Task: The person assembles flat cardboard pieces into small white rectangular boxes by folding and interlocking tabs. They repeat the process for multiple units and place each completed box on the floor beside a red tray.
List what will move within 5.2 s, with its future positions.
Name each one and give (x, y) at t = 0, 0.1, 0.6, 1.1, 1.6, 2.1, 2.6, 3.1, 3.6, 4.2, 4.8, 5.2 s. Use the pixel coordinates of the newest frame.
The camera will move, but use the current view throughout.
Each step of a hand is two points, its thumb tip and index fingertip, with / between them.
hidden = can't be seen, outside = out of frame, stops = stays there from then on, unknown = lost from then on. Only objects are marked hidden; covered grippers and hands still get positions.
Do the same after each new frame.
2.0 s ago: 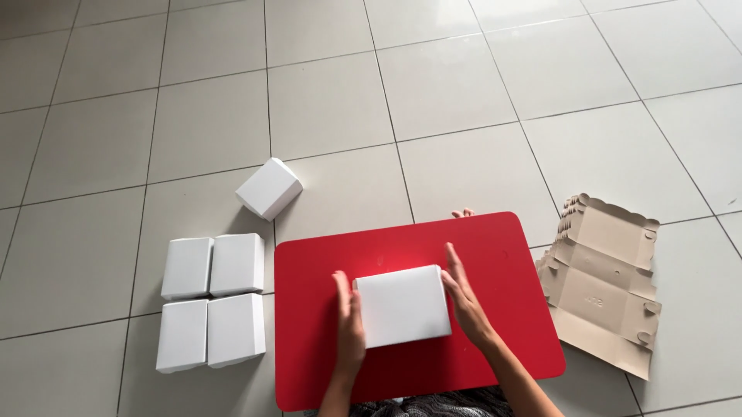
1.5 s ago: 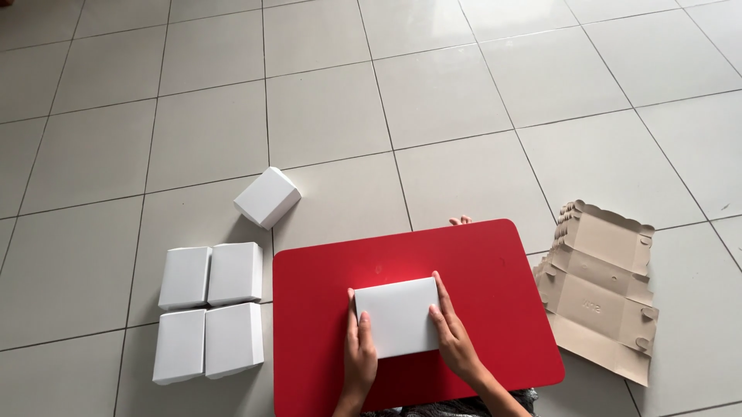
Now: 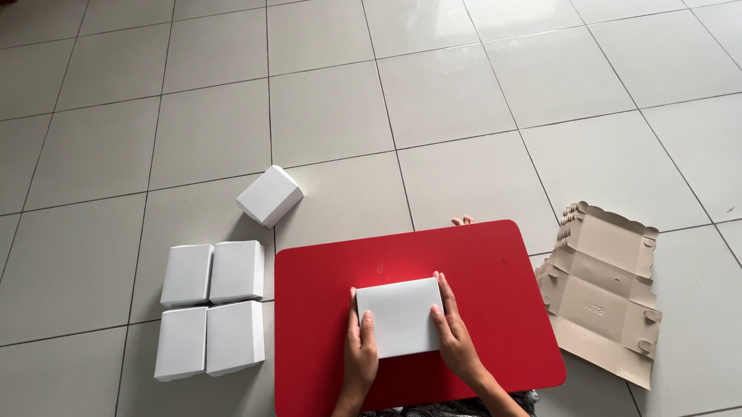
white cardboard box: (399, 317) (399, 318) (397, 319) (381, 309) (389, 300) (382, 299) (285, 282) (325, 246) (290, 264) (211, 328) stops
left hand: (365, 314)/(352, 291) (365, 314)/(353, 291) (362, 316)/(349, 292) (342, 314)/(326, 290) (350, 308)/(329, 285) (332, 306)/(321, 285) (236, 312)/(215, 302) (316, 264)/(281, 265) (275, 286)/(249, 294) (235, 367)/(238, 380) (251, 353)/(233, 368) (365, 304)/(351, 278)
right hand: (435, 307)/(440, 275) (435, 308)/(440, 275) (433, 307)/(431, 288) (419, 299)/(414, 270) (425, 284)/(426, 266) (414, 285)/(404, 268) (310, 256)/(308, 246) (346, 222)/(335, 212) (304, 238)/(292, 229) (246, 317)/(240, 308) (262, 322)/(247, 311) (387, 276)/(373, 260)

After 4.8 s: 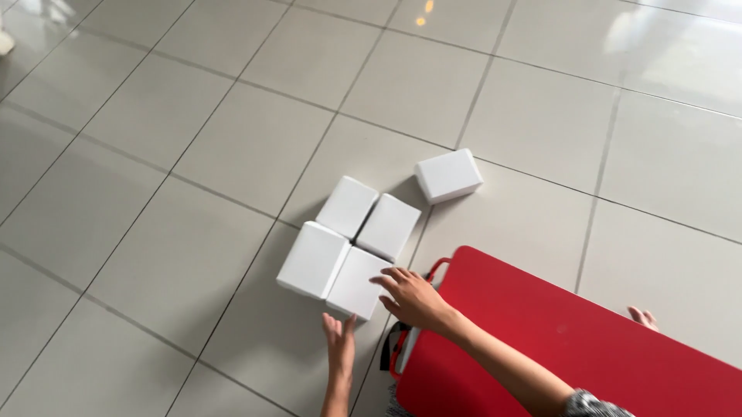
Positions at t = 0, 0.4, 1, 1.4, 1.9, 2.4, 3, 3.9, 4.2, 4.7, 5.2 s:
left hand: (353, 314)/(324, 313) (491, 342)/(492, 310) outside outside outside outside outside outside/(626, 414) outside outside outside
right hand: (381, 296)/(372, 279) (532, 330)/(525, 307) outside outside outside outside outside outside/(584, 410) outside outside outside

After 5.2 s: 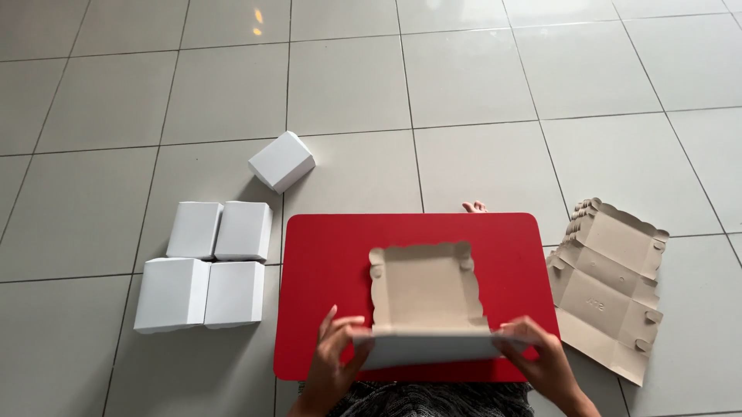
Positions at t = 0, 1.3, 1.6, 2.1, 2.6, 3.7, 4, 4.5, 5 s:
foldable cardboard box blank: (427, 310) (429, 298) (429, 299) (431, 299) (429, 301) (411, 258) (414, 257) (402, 254) (403, 253)
left hand: (371, 342)/(370, 336) (415, 279)/(411, 241) (415, 277)/(416, 240) (397, 275)/(386, 245) (384, 268)/(389, 246) (493, 282)/(482, 269) (470, 264)/(468, 258) (468, 275)/(468, 272) (465, 275)/(466, 269)
right hand: (497, 344)/(496, 329) (416, 273)/(433, 229) (417, 275)/(438, 243) (460, 276)/(462, 259) (455, 277)/(460, 252) (494, 267)/(497, 274) (484, 273)/(488, 273) (478, 275)/(478, 274) (474, 276)/(476, 272)

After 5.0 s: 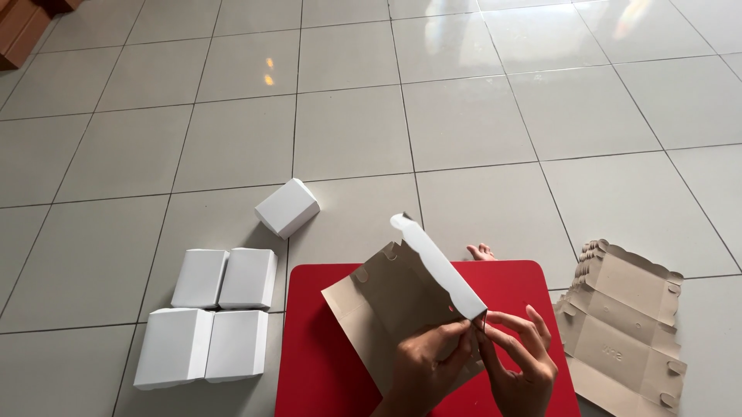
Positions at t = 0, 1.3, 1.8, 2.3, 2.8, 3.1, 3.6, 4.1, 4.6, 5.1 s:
foldable cardboard box blank: (406, 309) (441, 316) (430, 307) (413, 307) (409, 309) (410, 313) (415, 311) (445, 279) (439, 285) (440, 286)
left hand: (468, 335)/(469, 328) (450, 376)/(449, 383) (444, 383)/(443, 317) (435, 347)/(439, 329) (444, 357)/(446, 327) (460, 365)/(459, 337) (462, 370)/(480, 358) (403, 361)/(419, 329) (439, 336)/(441, 318) (460, 342)/(466, 328)
right hand: (478, 333)/(481, 329) (548, 292)/(536, 254) (475, 330)/(477, 330) (465, 340)/(465, 334) (465, 342)/(468, 337) (464, 346)/(465, 339) (468, 355)/(458, 346) (417, 369)/(421, 366) (432, 363)/(430, 359) (531, 292)/(539, 272)

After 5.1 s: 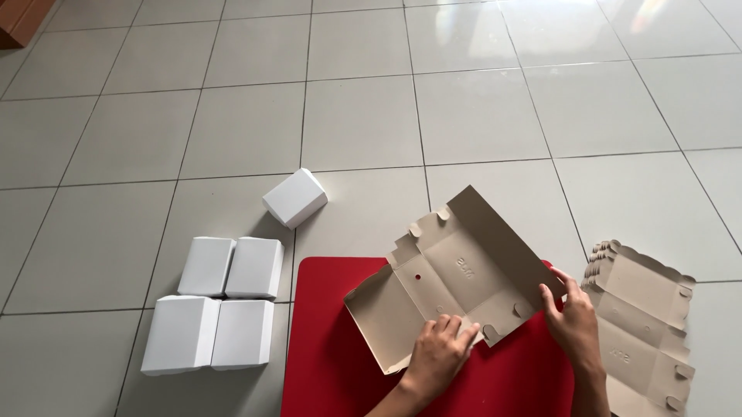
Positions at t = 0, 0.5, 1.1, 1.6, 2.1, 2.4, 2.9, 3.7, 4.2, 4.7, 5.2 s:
foldable cardboard box blank: (450, 281) (438, 278) (441, 276) (418, 290) (424, 286) (417, 279) (422, 273) (417, 277) (422, 288) (428, 280) (396, 302)
left hand: (469, 339)/(476, 325) (445, 335)/(469, 320) (459, 330)/(466, 319) (494, 338)/(484, 315) (439, 326)/(438, 319) (438, 316)/(439, 308) (441, 313)/(435, 309) (456, 323)/(457, 316) (456, 346)/(466, 315) (447, 332)/(447, 324) (446, 320)/(450, 316)
right hand: (543, 291)/(552, 271) (522, 309)/(523, 275) (503, 318)/(511, 282) (483, 335)/(486, 296) (488, 316)/(501, 303) (481, 327)/(491, 320) (479, 331)/(481, 334) (466, 320)/(469, 325) (464, 327)/(476, 323) (473, 330)/(481, 334) (466, 323)/(466, 322)

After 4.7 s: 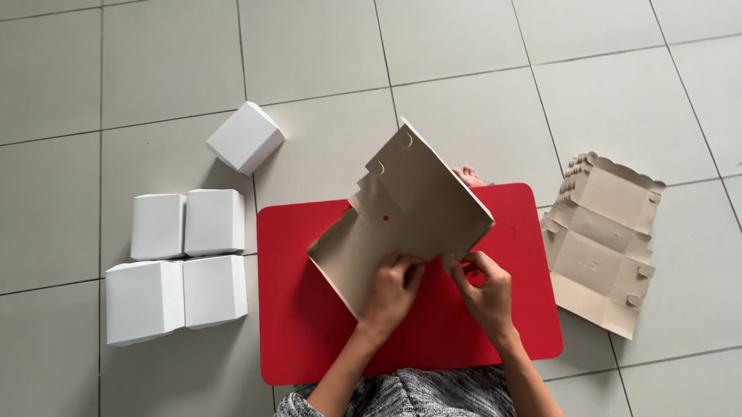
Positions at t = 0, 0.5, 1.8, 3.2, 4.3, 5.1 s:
foldable cardboard box blank: (400, 218) (366, 247) (370, 253) (400, 245) (392, 253) (397, 254)
left hand: (423, 269)/(422, 261) (421, 259)/(425, 255) (410, 272)/(427, 256) (370, 225)/(399, 226) (400, 247)/(409, 240) (409, 253)/(415, 256)
right hand: (450, 264)/(457, 267) (442, 261)/(441, 260) (503, 274)/(459, 222) (445, 251)/(453, 222) (417, 273)/(420, 239) (420, 245)/(425, 242)

